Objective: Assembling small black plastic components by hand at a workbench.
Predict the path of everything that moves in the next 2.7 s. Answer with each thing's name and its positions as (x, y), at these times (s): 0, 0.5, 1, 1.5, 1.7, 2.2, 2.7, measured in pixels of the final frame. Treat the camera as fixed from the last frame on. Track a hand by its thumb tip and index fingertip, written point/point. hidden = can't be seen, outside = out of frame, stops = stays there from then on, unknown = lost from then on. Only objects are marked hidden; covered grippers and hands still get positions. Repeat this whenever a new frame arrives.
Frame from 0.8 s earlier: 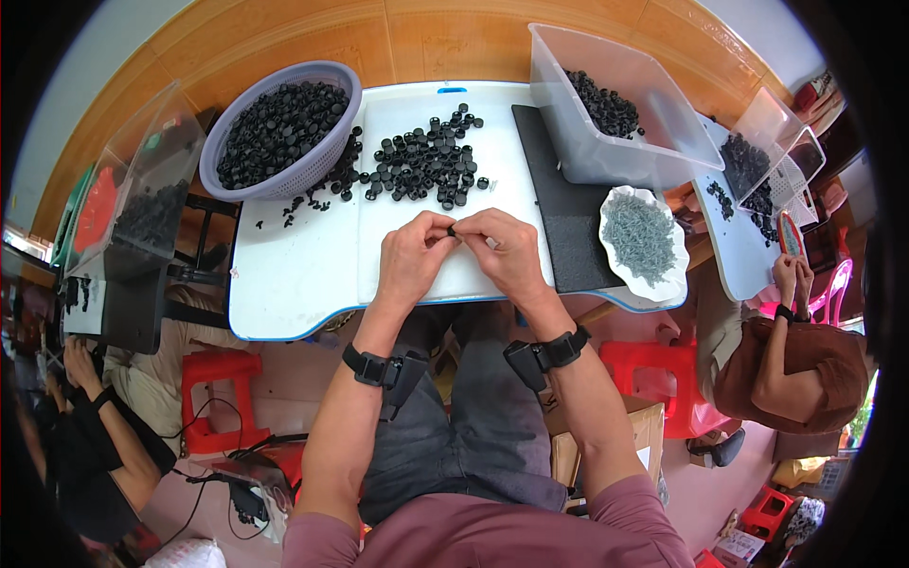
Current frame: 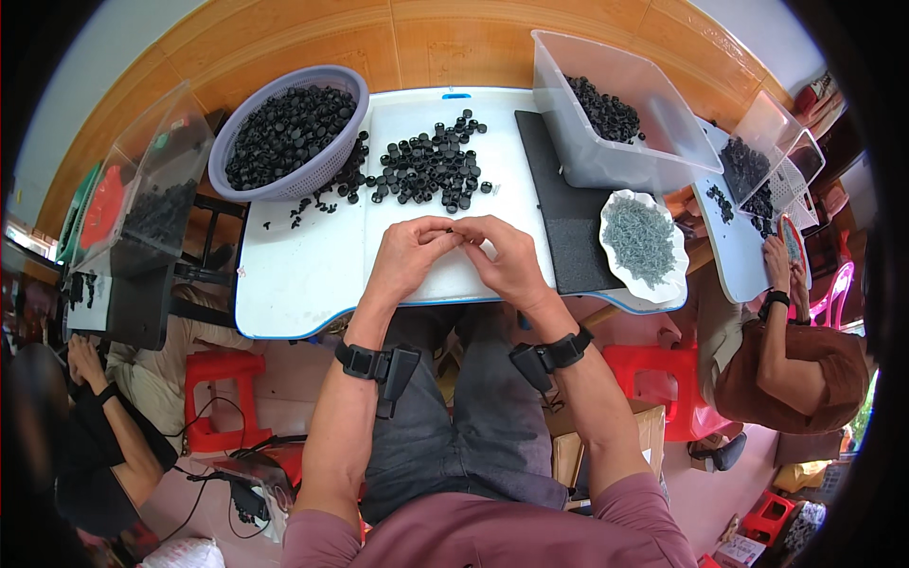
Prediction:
left hand: (458, 236)/(459, 226) (451, 238)/(450, 228) (327, 123)/(308, 93) (419, 207)/(413, 191) (416, 213)/(411, 201) (393, 209)/(388, 193) (398, 210)/(391, 197)
right hand: (465, 243)/(458, 222) (485, 215)/(486, 197) (498, 214)/(496, 202) (499, 211)/(498, 200) (498, 212)/(497, 201) (495, 212)/(495, 201) (518, 204)/(522, 187)

